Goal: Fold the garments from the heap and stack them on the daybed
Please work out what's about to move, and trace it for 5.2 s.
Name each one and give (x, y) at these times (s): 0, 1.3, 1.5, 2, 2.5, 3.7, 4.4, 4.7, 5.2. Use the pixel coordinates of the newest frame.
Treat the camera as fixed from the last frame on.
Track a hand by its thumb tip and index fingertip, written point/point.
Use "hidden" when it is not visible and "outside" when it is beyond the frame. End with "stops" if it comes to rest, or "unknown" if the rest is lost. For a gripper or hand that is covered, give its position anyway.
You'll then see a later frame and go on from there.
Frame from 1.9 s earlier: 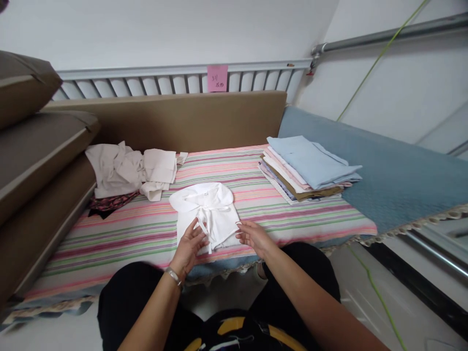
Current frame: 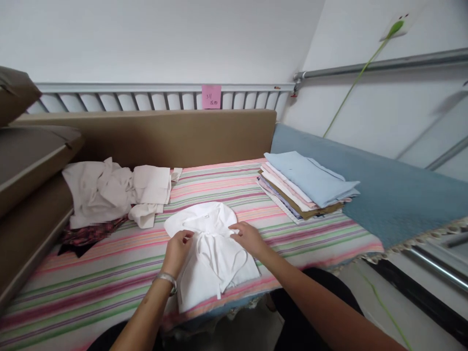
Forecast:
left hand: (194, 241)/(194, 236) (190, 224)/(187, 216) (190, 223)/(186, 215) (189, 224)/(185, 213) (178, 225)/(178, 216) (175, 224)/(172, 221) (178, 222)/(174, 216) (176, 224)/(173, 217) (175, 221)/(173, 213)
right hand: (233, 236)/(229, 229) (234, 234)/(233, 236) (231, 230)/(232, 230) (230, 218)/(229, 213) (238, 220)/(236, 218) (223, 208)/(222, 209) (225, 205)/(227, 206) (227, 206)/(229, 208) (228, 207)/(230, 208)

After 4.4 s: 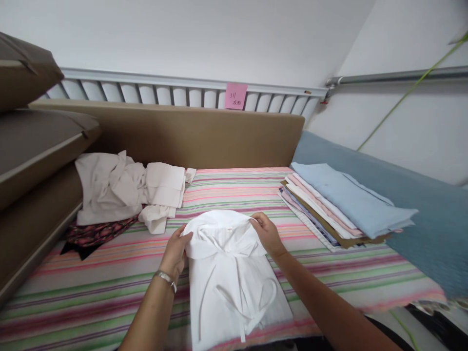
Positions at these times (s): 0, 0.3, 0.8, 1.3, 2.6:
left hand: (194, 232)/(189, 224) (191, 234)/(187, 224) (191, 232)/(189, 220) (202, 237)/(201, 235) (200, 230)/(192, 223)
right hand: (251, 219)/(251, 221) (253, 221)/(254, 223) (255, 222)/(256, 223) (261, 230)/(261, 232) (242, 219)/(241, 221)

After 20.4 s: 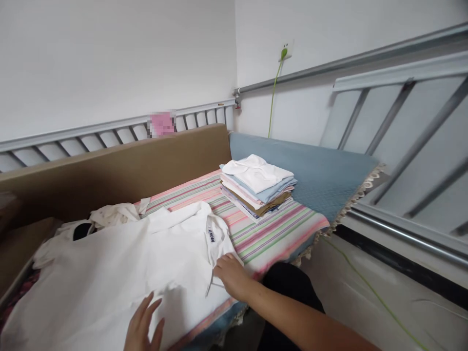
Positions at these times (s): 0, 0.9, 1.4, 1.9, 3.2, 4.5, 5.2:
long white collared shirt: (128, 278) (176, 239) (191, 238) (165, 258) (151, 286) (142, 291) (125, 294)
left hand: (160, 317)/(160, 301) (209, 197)/(207, 201) (217, 207)/(214, 204) (198, 281)/(197, 264) unknown
right hand: (216, 275)/(215, 277) (230, 270)/(225, 265) (256, 252)/(252, 248) (250, 239)/(251, 241) (234, 243)/(234, 239) (226, 234)/(228, 231) (231, 270)/(229, 252)

